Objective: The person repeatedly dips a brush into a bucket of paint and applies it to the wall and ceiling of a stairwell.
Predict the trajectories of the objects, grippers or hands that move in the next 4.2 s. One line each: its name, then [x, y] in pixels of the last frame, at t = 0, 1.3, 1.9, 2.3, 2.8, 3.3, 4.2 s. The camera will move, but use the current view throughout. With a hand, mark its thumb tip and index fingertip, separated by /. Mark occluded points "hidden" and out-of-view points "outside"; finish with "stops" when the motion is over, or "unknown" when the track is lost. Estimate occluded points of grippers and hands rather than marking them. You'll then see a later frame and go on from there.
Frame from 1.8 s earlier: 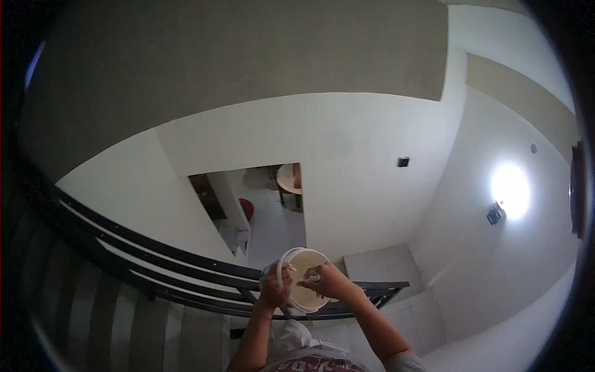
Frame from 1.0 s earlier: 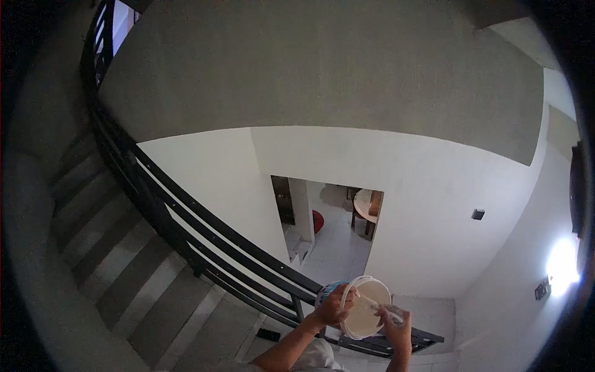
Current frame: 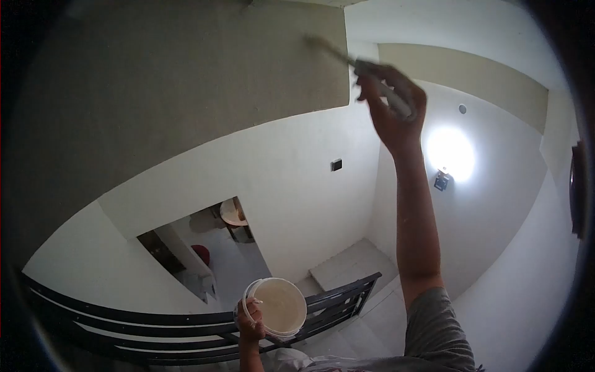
paint brush: [361, 69] [356, 114] [373, 120] [369, 61] [372, 153] [280, 300] [269, 300]
right hand: [364, 79]/[361, 71] [349, 128]/[352, 123] [379, 117]/[381, 126] [363, 51]/[374, 63] [363, 158]/[371, 156] [272, 304]/[275, 301] [266, 309]/[270, 304]

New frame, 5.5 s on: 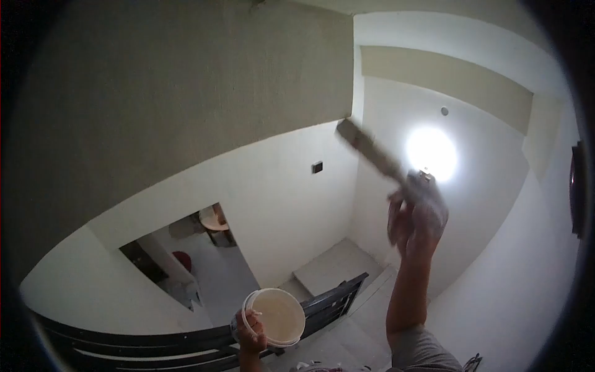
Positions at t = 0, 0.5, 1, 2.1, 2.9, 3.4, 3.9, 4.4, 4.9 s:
paint brush: [389, 167] [365, 93] [356, 58] [308, 59] [318, 51] [287, 72] [318, 73] [326, 156] [343, 156]
right hand: [420, 204]/[405, 176] [370, 100]/[368, 107] [360, 48]/[357, 70] [320, 67]/[310, 59] [325, 60]/[318, 51] [299, 86]/[290, 74] [321, 75]/[320, 81] [328, 156]/[326, 165] [355, 158]/[348, 162]

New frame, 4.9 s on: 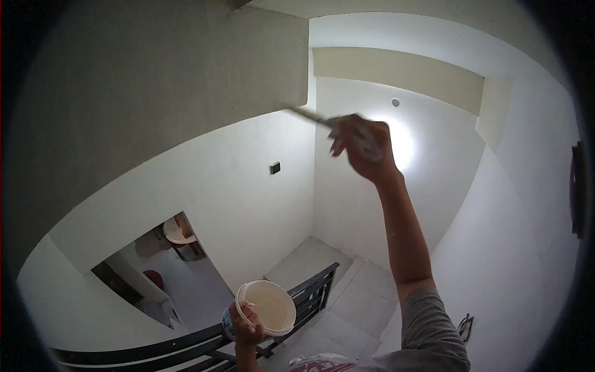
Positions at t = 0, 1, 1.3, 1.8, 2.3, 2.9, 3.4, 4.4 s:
paint brush: [330, 125] [344, 53] [344, 101] [357, 93] [347, 108] [321, 171] [318, 172] hidden
left hand: [260, 319]/[256, 320] [262, 321]/[255, 323] [262, 319]/[256, 322] [263, 320]/[257, 321] [261, 318]/[257, 319] [265, 316]/[259, 319] [270, 318]/[244, 299] unknown
right hand: [341, 126]/[334, 130] [348, 58]/[340, 57] [348, 98]/[340, 103] [359, 95]/[352, 100] [350, 111]/[346, 112] [320, 171]/[320, 170] [321, 171]/[320, 172] unknown

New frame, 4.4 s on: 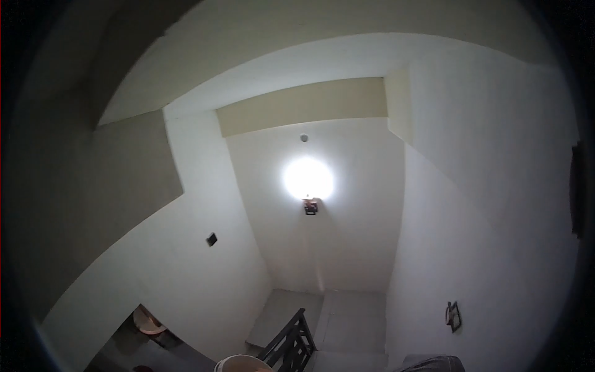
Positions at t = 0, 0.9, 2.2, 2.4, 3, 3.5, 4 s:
white plastic paint bucket: hidden [337, 335] [307, 358] [280, 359] [240, 371] outside outside
paint brush: hidden [363, 347] [345, 364] outside outside outside outside

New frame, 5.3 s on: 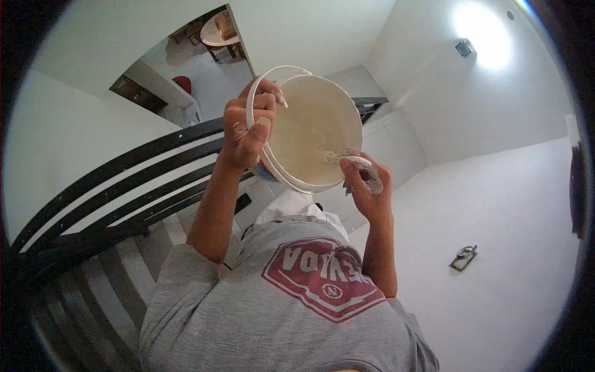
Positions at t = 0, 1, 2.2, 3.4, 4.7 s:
white plastic paint bucket: [307, 133] [252, 153] [160, 163] [162, 155] [146, 144]
paint brush: [351, 161] [305, 184] [176, 194] hidden hidden
left hand: [271, 125]/[262, 133] [199, 113]/[208, 129] [122, 94]/[135, 113] [123, 75]/[145, 104] [125, 79]/[151, 99]
right hand: [344, 160]/[341, 156] [356, 206]/[326, 199] [170, 190]/[177, 179] unknown

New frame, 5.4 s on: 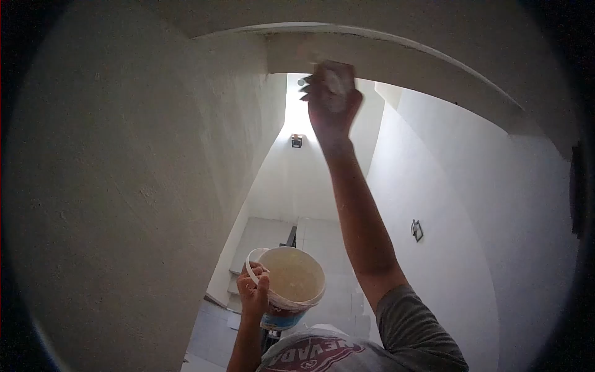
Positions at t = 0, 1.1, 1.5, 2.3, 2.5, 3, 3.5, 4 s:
paint brush: [330, 76] [280, 90] [290, 85] [319, 89] [314, 97] [284, 95] [292, 88] [287, 94]
right hand: [315, 72]/[318, 69] [281, 96]/[278, 88] [284, 86]/[287, 83] [302, 88]/[307, 79] [297, 94]/[305, 84] [279, 98]/[283, 84] [295, 97]/[295, 88] [281, 99]/[282, 86]

